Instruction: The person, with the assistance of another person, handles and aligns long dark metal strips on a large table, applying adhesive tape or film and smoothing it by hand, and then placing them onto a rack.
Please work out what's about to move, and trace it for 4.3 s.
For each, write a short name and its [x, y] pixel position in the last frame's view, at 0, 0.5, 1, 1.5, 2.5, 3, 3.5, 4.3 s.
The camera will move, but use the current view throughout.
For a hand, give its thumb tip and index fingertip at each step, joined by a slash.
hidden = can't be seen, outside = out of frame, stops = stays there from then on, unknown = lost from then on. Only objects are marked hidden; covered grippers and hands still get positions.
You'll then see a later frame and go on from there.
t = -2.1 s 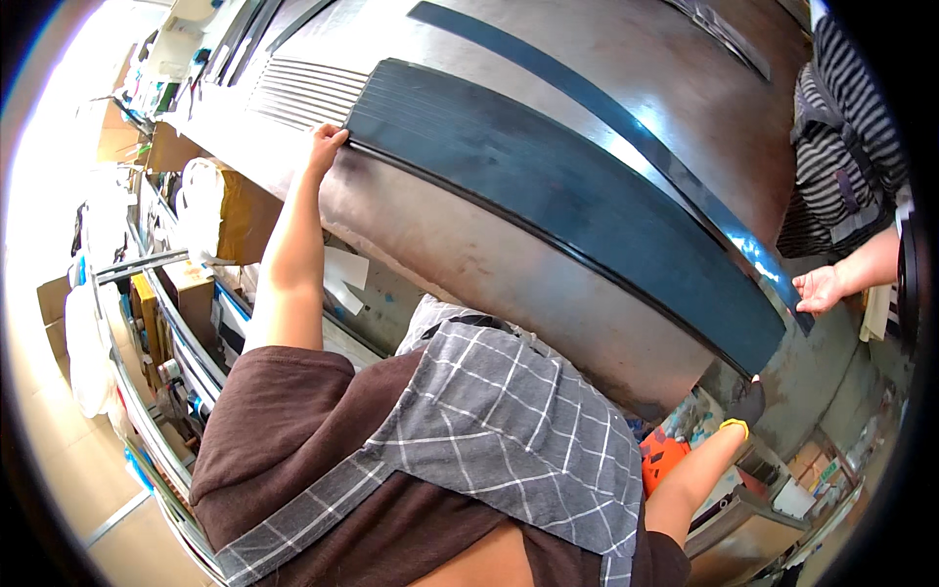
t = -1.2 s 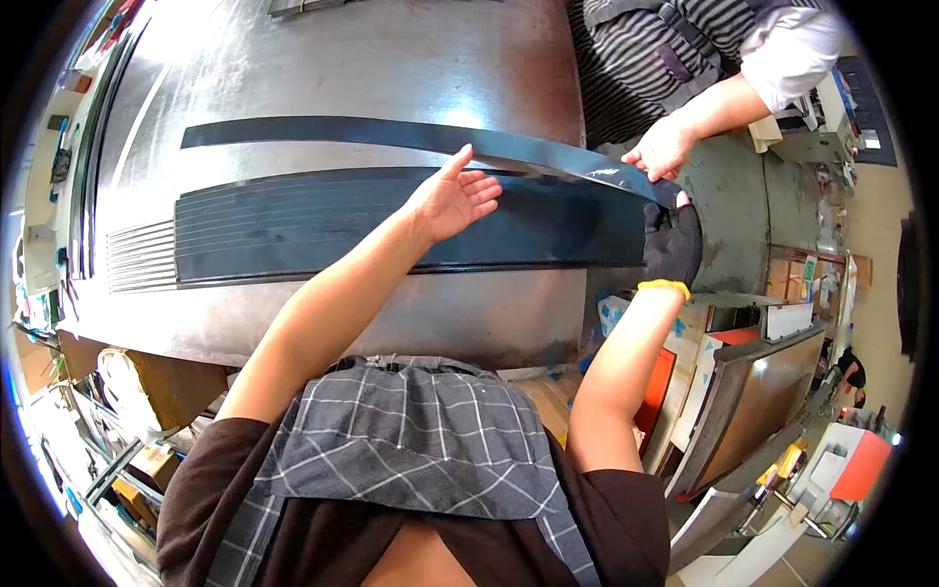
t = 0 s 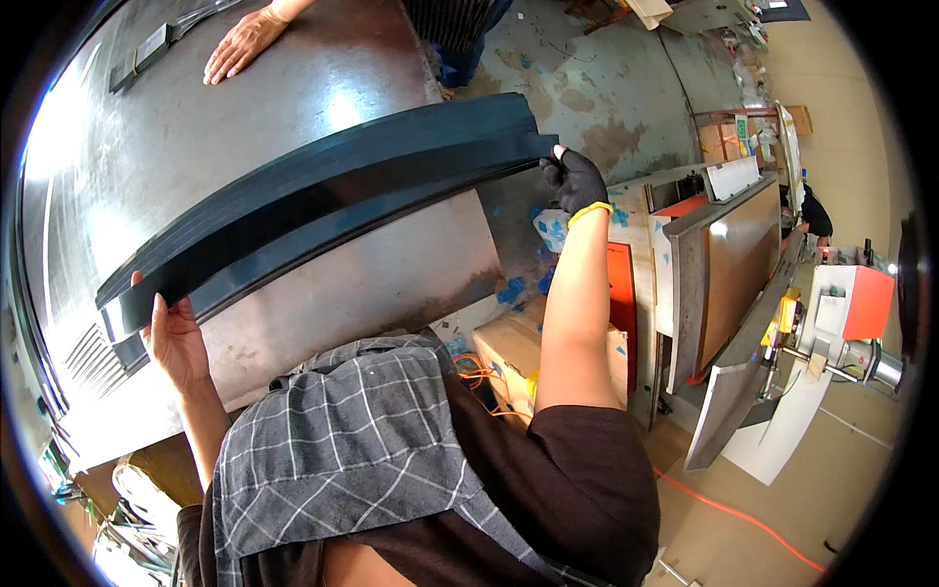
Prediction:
long dark blue strip: [330, 197] [332, 226] [332, 229] [301, 244] [263, 263] stops
left hand: [156, 302]/[141, 271] [171, 330]/[158, 300] [182, 325]/[165, 299] [158, 328]/[153, 314] [137, 361]/[139, 369] [126, 380]/[125, 387] [104, 406]/[92, 408] [75, 413]/[76, 421]
right hand: [560, 148]/[557, 153] [550, 159]/[544, 166] [551, 157]/[542, 166] [551, 161]/[542, 162] [569, 153]/[557, 155] [594, 198]/[582, 187] [338, 271]/[344, 263] [48, 319]/[51, 325]

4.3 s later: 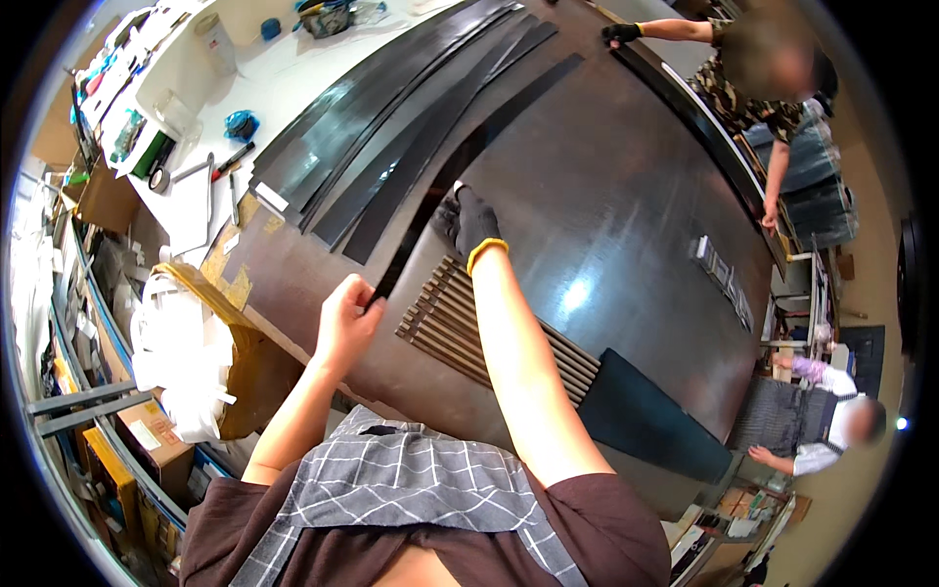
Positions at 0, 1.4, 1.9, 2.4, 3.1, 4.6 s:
long dark blue strip: [649, 448] [649, 448] [649, 448] [649, 448] [649, 448] [569, 455]
thin brown rod: [462, 370] [462, 370] [462, 370] [462, 370] [469, 377] [405, 389]
long black strip: [462, 157] [416, 114] [428, 125] [427, 119] [389, 172] [389, 172]
bunch of long black strips: [411, 147] [403, 117] [419, 131] [420, 123] [386, 170] [386, 170]
left hand: [381, 301]/[364, 304] [330, 218]/[315, 184] [319, 250]/[307, 231] [321, 244]/[309, 223] [389, 315]/[385, 307] [394, 391]/[396, 384]
right hand: [463, 186]/[458, 195] [453, 90]/[448, 102] [450, 119]/[452, 124] [449, 107]/[444, 115] [531, 385]/[538, 385] [586, 465]/[613, 460]

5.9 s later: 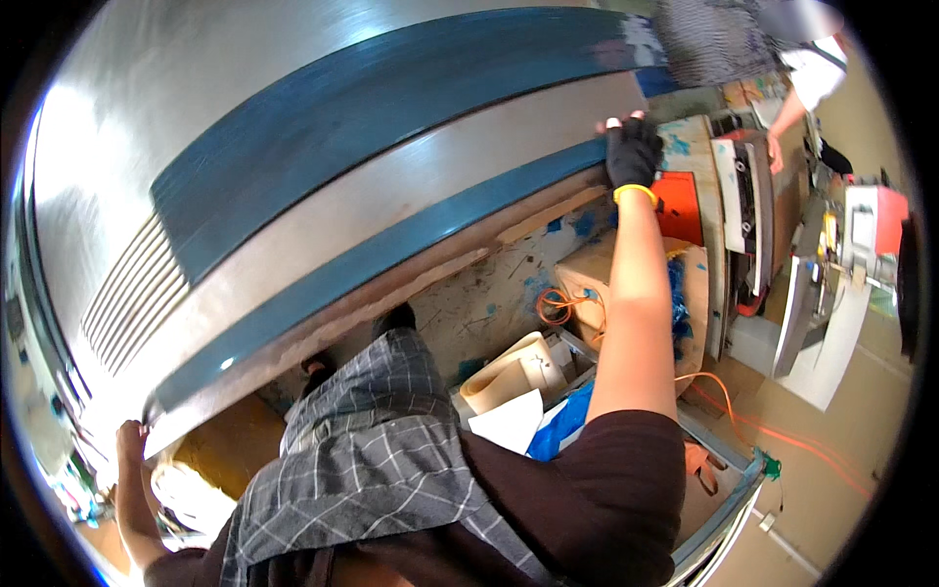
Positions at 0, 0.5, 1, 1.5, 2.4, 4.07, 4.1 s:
long dark blue strip: [381, 249] [192, 398] [330, 306] [441, 231] [158, 420] [183, 407] [183, 407]
thin brown rod: hidden [157, 406] [160, 397] [148, 415] [147, 416] stops
left hand: [143, 431]/[138, 428] [156, 416]/[145, 414] [152, 414]/[140, 413] [144, 429]/[134, 424] [157, 413]/[149, 413] stops
right hand: [607, 121]/[635, 112] [199, 396]/[186, 347] [267, 296]/[297, 242] [605, 124]/[638, 118] [172, 435]/[146, 383] [180, 378]/[189, 366] [180, 379]/[189, 367]

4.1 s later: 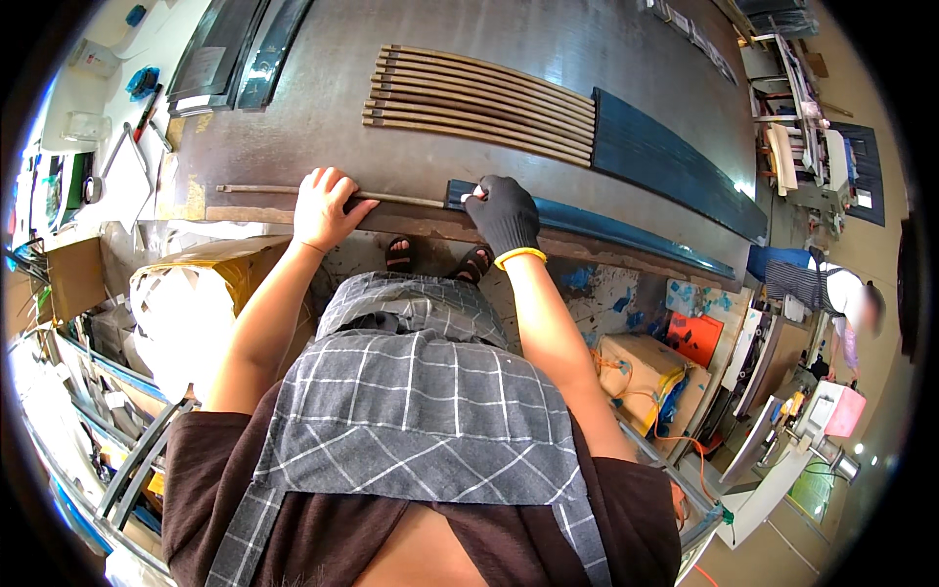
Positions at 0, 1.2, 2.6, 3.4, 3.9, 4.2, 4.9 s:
long dark blue strip: [602, 227] [638, 243] [736, 137] [717, 126] stops
thin brown rod: [367, 195] [376, 197] [583, 45] [547, 28] stops
long dark blue strip: hidden hidden hidden [698, 203] [688, 212] [664, 219] [672, 222]
thin brown rod: [481, 136] [481, 136] [481, 136] [486, 142] [469, 170] [393, 180] [402, 179]
blue plastic film: hidden [779, 415] [618, 234] [282, 176] stops
left hand: [371, 202]/[353, 192] [347, 198]/[336, 186] [555, 46]/[552, 38] [296, 113]/[296, 87] [440, 172]/[427, 160] [350, 179]/[339, 168] [423, 186]/[417, 175]
right hand: [463, 201]/[480, 200] [734, 420]/[729, 416] [672, 129]/[654, 132] [525, 168]/[534, 153] [509, 175]/[509, 167] [541, 209]/[571, 186] [445, 203]/[495, 157]

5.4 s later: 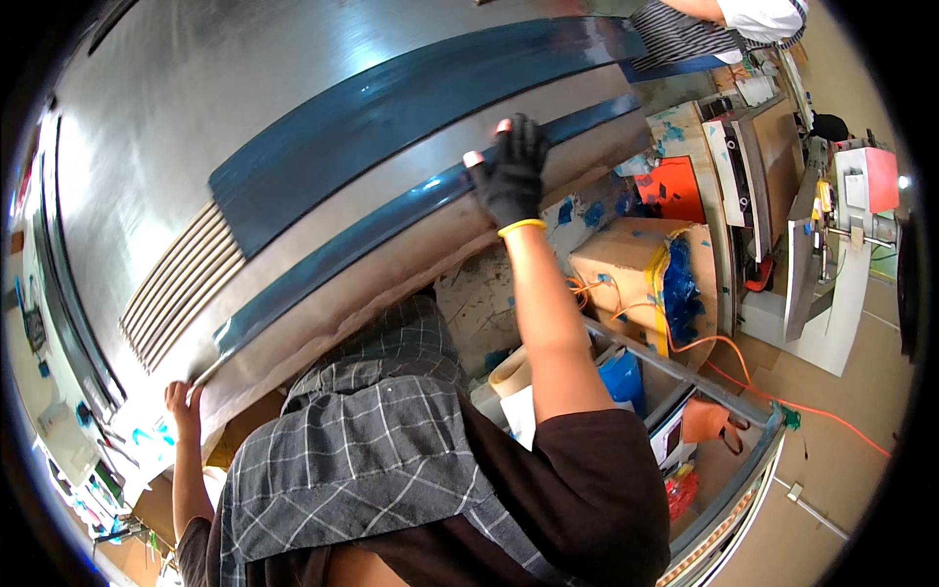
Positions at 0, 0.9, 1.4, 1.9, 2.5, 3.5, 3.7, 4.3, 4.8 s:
long dark blue strip: [418, 203] [302, 260] [324, 246] [460, 182] [384, 218] [312, 264] [312, 262] [322, 258] [320, 260]
thin brown rod: [202, 379] [196, 368] [205, 360] [186, 385] [198, 385] [167, 408] [166, 411] [162, 418] [160, 422]
left hand: [196, 389]/[188, 387] [197, 372]/[186, 372] [204, 367]/[191, 366] [190, 396]/[177, 392] [193, 398]/[185, 397] [211, 372]/[198, 375] stops
right hand: [468, 159]/[508, 119] [315, 258]/[323, 206] [232, 322]/[243, 268] [538, 106]/[580, 89] [542, 117]/[569, 87] [238, 333]/[242, 325] [234, 333]/[240, 320] [238, 329]/[247, 318] [238, 339]/[239, 328]

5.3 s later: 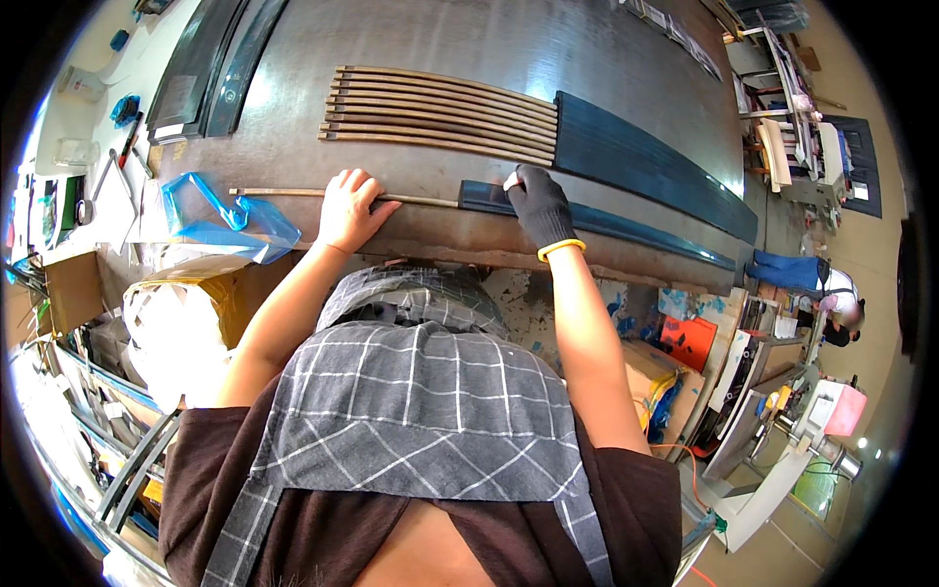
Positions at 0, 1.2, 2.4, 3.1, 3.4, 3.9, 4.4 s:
long dark blue strip: [609, 223] [607, 223] [637, 235] [699, 253] [699, 253] [687, 240] [686, 247]
thin brown rod: [349, 195] [348, 198] [434, 211] [691, 284] [691, 284] [660, 239] [650, 231]
blue plastic film: hidden hidden [760, 387] [580, 292] [327, 209] [267, 173] [267, 173]
left hand: [394, 205]/[377, 195] [395, 206]/[378, 196] [348, 200]/[344, 189] [498, 239]/[497, 292] [245, 175]/[242, 177] [421, 190]/[425, 168] [461, 206]/[459, 193]
right hand: [503, 185]/[508, 186] [481, 197]/[490, 197] [771, 441]/[769, 438] [638, 239]/[630, 251] [535, 241]/[534, 223] [584, 237]/[571, 235] [637, 237]/[615, 236]

